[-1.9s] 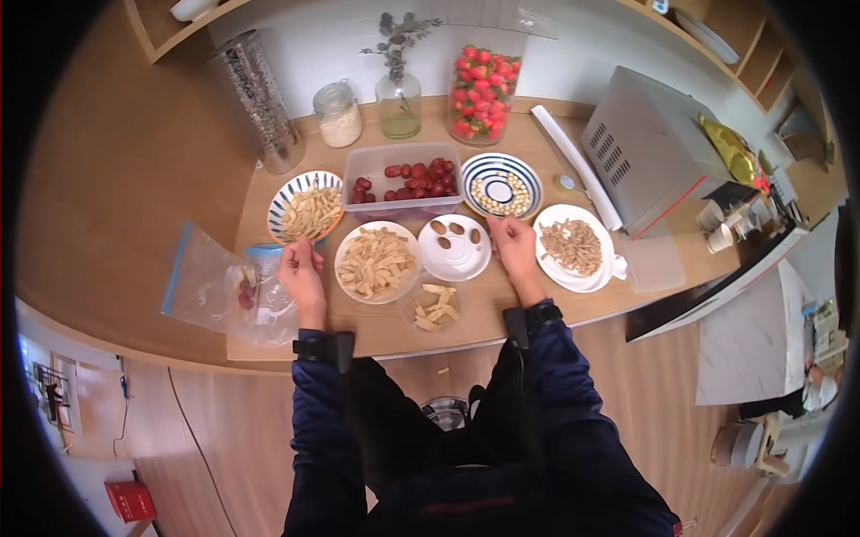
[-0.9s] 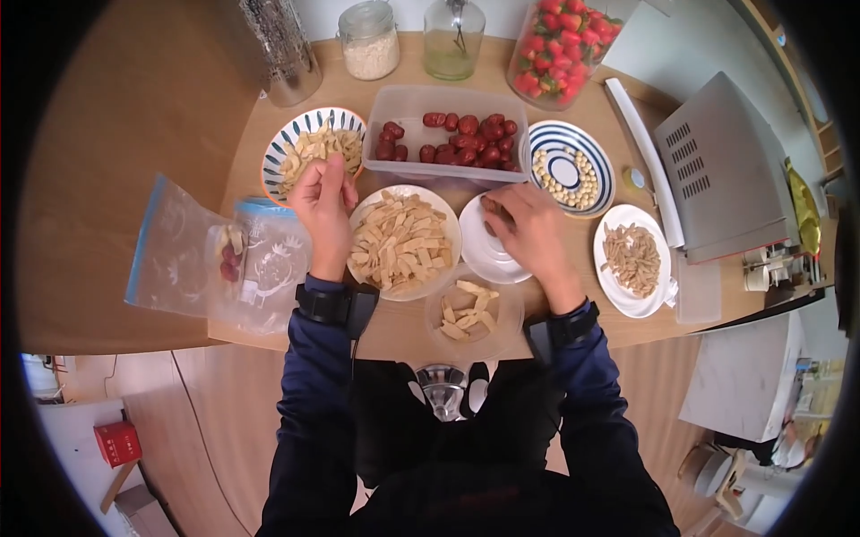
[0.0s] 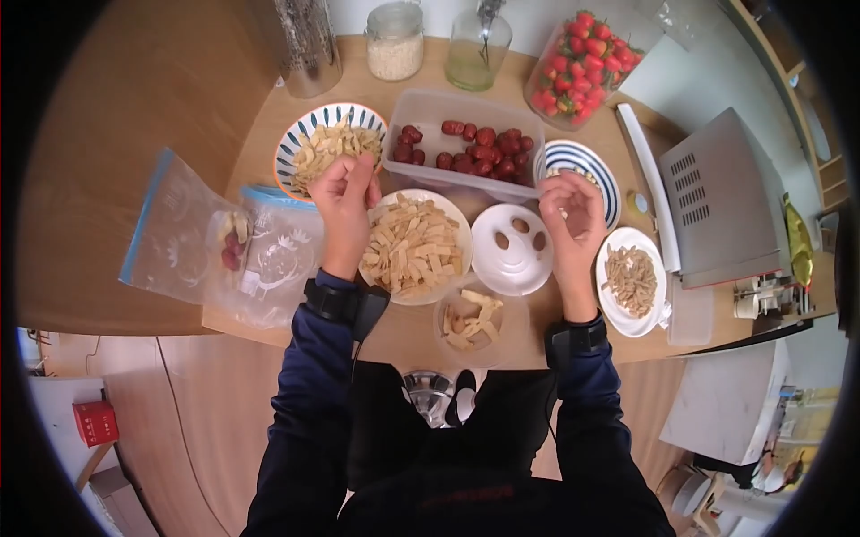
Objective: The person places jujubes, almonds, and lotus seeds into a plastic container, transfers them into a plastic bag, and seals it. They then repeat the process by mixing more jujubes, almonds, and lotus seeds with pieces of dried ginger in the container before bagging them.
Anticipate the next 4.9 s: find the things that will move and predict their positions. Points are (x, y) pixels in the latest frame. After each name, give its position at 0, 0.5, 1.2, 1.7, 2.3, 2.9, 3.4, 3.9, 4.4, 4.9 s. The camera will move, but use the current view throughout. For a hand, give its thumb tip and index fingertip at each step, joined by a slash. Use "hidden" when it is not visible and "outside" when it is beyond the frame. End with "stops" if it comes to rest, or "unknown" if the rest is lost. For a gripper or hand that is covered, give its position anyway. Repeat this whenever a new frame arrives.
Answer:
pair of red jujubes: hidden (490, 150) (495, 141) (481, 264) (492, 320) stops
pair of red jujubes: hidden hidden hidden hidden (470, 164) (468, 158) (511, 252) (487, 277) (466, 298) (466, 298)
pinch of white lotus seeds: hidden hidden hidden hidden hidden hidden hidden (575, 183) (557, 187) (582, 149)
left hand: (365, 155)/(365, 188) (366, 158)/(363, 190) (488, 139)/(476, 126) (483, 177)/(480, 156) (473, 178)/(466, 163) (473, 169)/(469, 150) (522, 256)/(525, 230) (539, 268)/(536, 231) (534, 158)/(527, 147) (536, 152)/(520, 143)
right hand: (542, 205)/(561, 171) (488, 161)/(483, 130) (501, 156)/(500, 135) (514, 258)/(505, 236) (512, 268)/(496, 218) (579, 95)/(581, 104) (577, 89)/(581, 94) (579, 123)/(589, 116) (551, 179)/(553, 164) (575, 164)/(577, 150)

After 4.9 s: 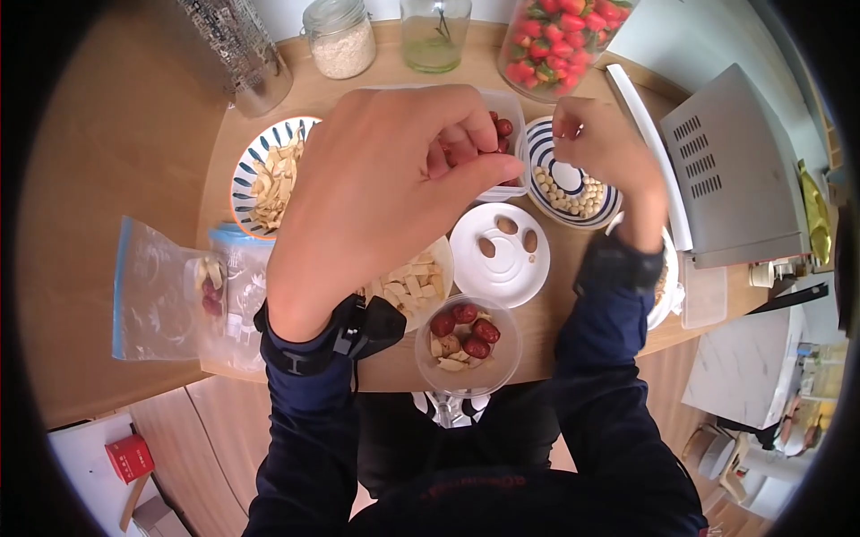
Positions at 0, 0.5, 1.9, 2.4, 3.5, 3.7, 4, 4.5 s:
pinch of white lotus seeds: (570, 132) (466, 337) hidden hidden hidden hidden hidden hidden
handful of small tan dried root pieces: (637, 259) (637, 259) (635, 256) (639, 256) (462, 338) stops
left hand: (500, 164)/(476, 154) (492, 161)/(470, 151) (506, 162)/(480, 156) (512, 167)/(487, 159) (507, 162)/(477, 149) (547, 169)/(510, 162) (454, 182)/(422, 196) (279, 293)/(267, 288)
right hand: (563, 149)/(564, 131) (515, 370)/(492, 358) (611, 255)/(627, 248) (641, 236)/(646, 252) (570, 258)/(565, 285) (577, 250)/(570, 283) (566, 237)/(560, 269) (562, 231)/(555, 259)

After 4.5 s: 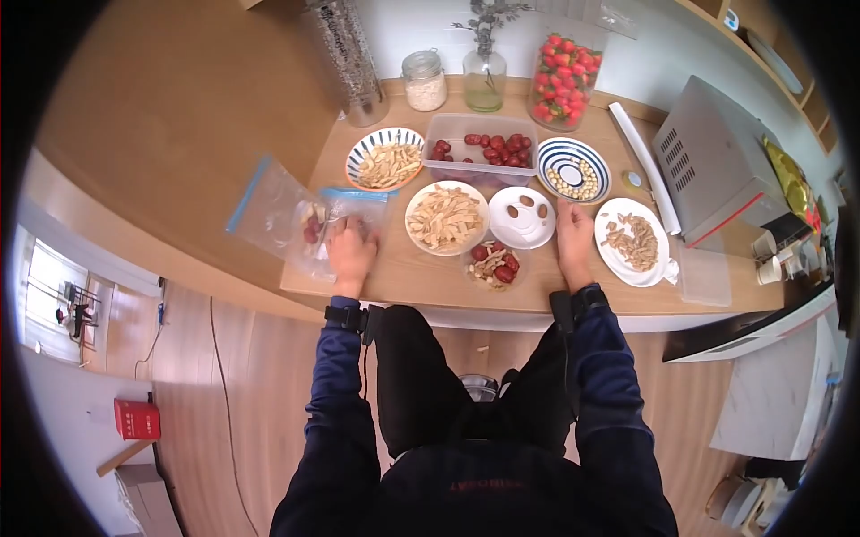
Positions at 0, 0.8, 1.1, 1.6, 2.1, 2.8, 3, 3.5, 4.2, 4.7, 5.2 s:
small round clear plastic container: (493, 267) (493, 267) (493, 267) (493, 267) (493, 267) (536, 256) (539, 249) (528, 230) (531, 258) (494, 267) (494, 267)
clear zip bag with blue seal: (349, 231) (316, 202) (385, 245) (392, 243) (404, 271) (468, 297) (479, 300) (501, 273) (412, 249) (401, 256) (404, 314)
pair of red jujubes: (507, 268) (507, 268) (507, 268) (507, 268) (507, 268) (546, 260) hidden hidden hidden hidden hidden
pair of red jujubes: (484, 251) (484, 251) (484, 251) (484, 251) (484, 251) (516, 249) (521, 253) hidden hidden hidden hidden
handful of small tan dried root pieces: (492, 264) (492, 264) (492, 264) (492, 264) (492, 264) (532, 257) hidden hidden hidden hidden hidden
left hand: (369, 228)/(360, 224) (319, 221)/(315, 213) (388, 287)/(388, 273) (403, 256)/(408, 242) (417, 285)/(411, 270) (478, 296)/(476, 282) (494, 290)/(490, 277) (508, 265)/(507, 257) (417, 258)/(408, 254) (405, 263)/(395, 258) (373, 273)/(316, 240)
right hand: (561, 200)/(559, 223) (563, 199)/(560, 221) (563, 199)/(560, 221) (559, 201)/(558, 221) (522, 256)/(528, 263) (539, 228)/(564, 236) (530, 229)/(568, 222) (518, 257)/(554, 218) (568, 238)/(564, 246) (513, 251)/(537, 228) (475, 280)/(477, 267)

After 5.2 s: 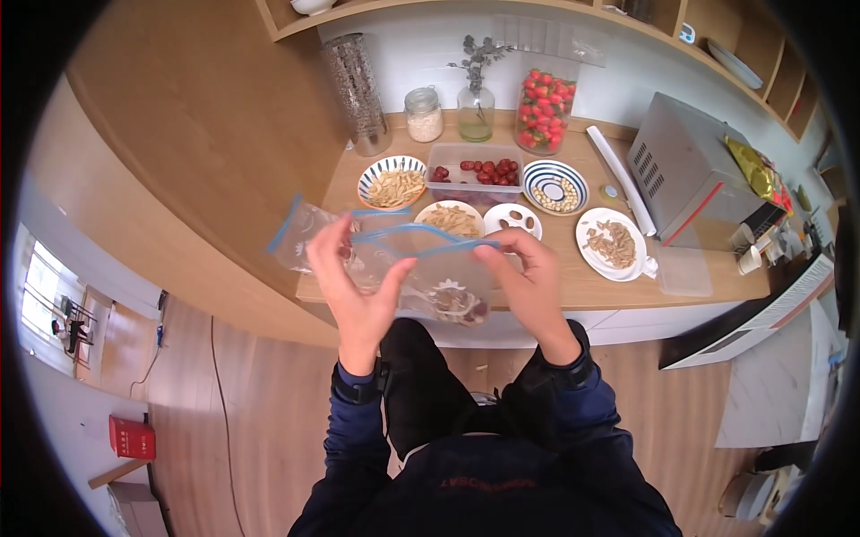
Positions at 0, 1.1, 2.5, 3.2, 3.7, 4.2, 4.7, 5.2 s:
clear zip bag with blue seal: (427, 275) (498, 321) (479, 323) (461, 352) (335, 246) (340, 241) (311, 205) (318, 229)
clear zip bag with blue seal: (300, 235) (300, 235) (300, 235) (300, 235) (300, 235) (300, 235) (311, 201) (314, 221)
left hand: (404, 246)/(364, 219) (492, 308)/(487, 307) (423, 313)/(411, 309) (436, 339)/(423, 333) (331, 209)/(330, 212) (307, 219)/(300, 220) (293, 173)/(289, 173) (298, 195)/(296, 184)
right hand: (478, 254)/(479, 246) (510, 314)/(515, 287) (546, 313)/(558, 305) (503, 311)/(528, 307) (556, 222)/(555, 250) (550, 231)/(549, 257) stops

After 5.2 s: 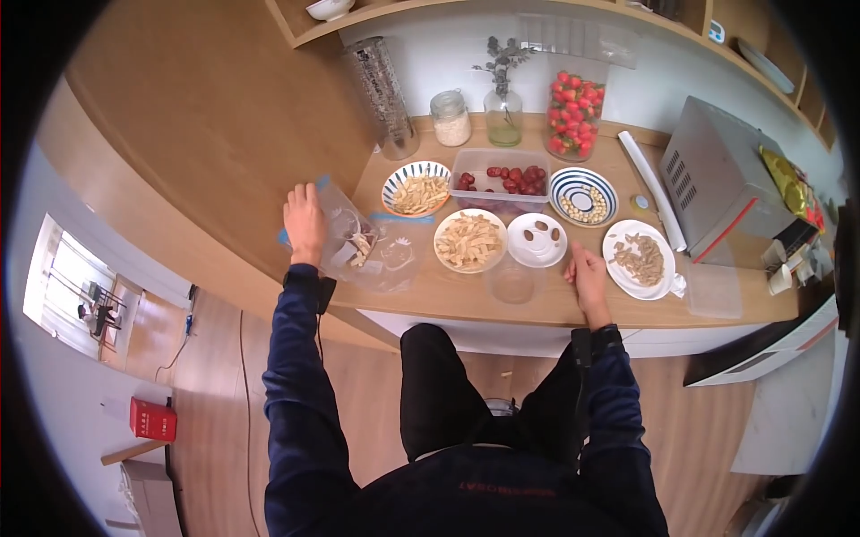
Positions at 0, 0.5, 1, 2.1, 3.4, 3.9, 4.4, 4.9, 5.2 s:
few dried ginger slices: hidden (465, 233) (467, 233) (505, 290) stops
pale dried ginger slice: hidden hidden hidden hidden (406, 186) (494, 231) (504, 280) stops
pale dried ginger slice: hidden hidden hidden hidden hidden hidden (410, 196) (452, 203) (502, 285)
left hand: (319, 202)/(317, 191) (446, 259)/(438, 242) (467, 238)/(464, 234) (500, 230)/(499, 216) (405, 177)/(410, 173) (498, 229)/(502, 226) (414, 198)/(413, 192) (450, 203)/(451, 199) (456, 224)/(453, 216)
right hand: (575, 243)/(573, 270) (573, 244)/(569, 269) (572, 239)/(569, 264) (571, 226)/(566, 247) stops

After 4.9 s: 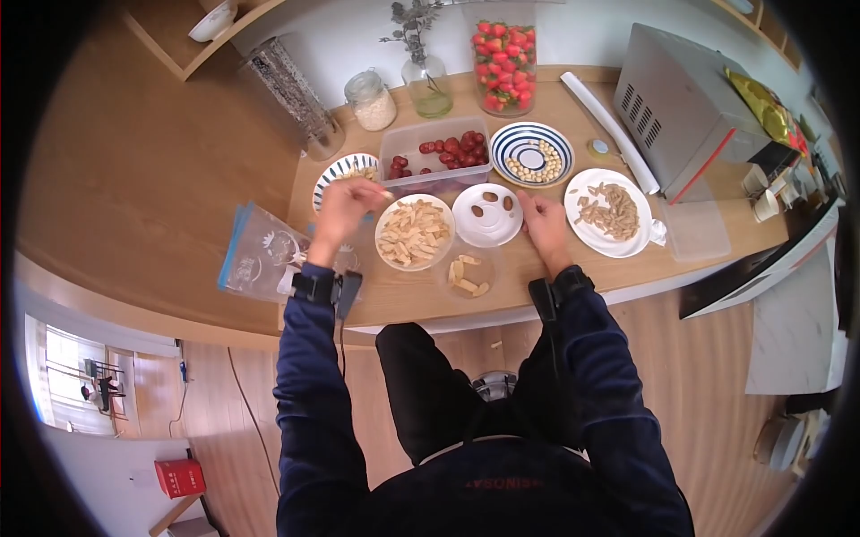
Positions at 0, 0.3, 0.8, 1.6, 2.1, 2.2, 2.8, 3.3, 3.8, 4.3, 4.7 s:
pale dried ginger slice: (386, 195) (457, 275) stops
handful of red jujubes: hidden (458, 152) (458, 152) (445, 149) (437, 153) (438, 153) (446, 205) (471, 281) stops
single red jujube: hidden hidden hidden hidden hidden hidden (443, 201) (452, 230) (451, 134) (460, 146) (460, 146)
brown almond: (477, 211) (477, 211) (477, 211) (477, 211) (477, 211) (477, 211) (477, 211) (477, 211) (477, 211) (477, 211) (485, 231)
left hand: (379, 199)/(380, 194) (388, 223)/(383, 215) (356, 258)/(352, 247) (350, 236)/(352, 236) stops
right hand: (518, 194)/(525, 217) (519, 194)/(524, 217) (518, 197)/(522, 218) (443, 159)/(440, 137) (434, 168)/(430, 156) (434, 165)/(431, 154) (428, 222)/(425, 209) (439, 246)/(435, 234) (432, 146)/(441, 135) (471, 215)/(470, 209) (466, 245)/(455, 232)

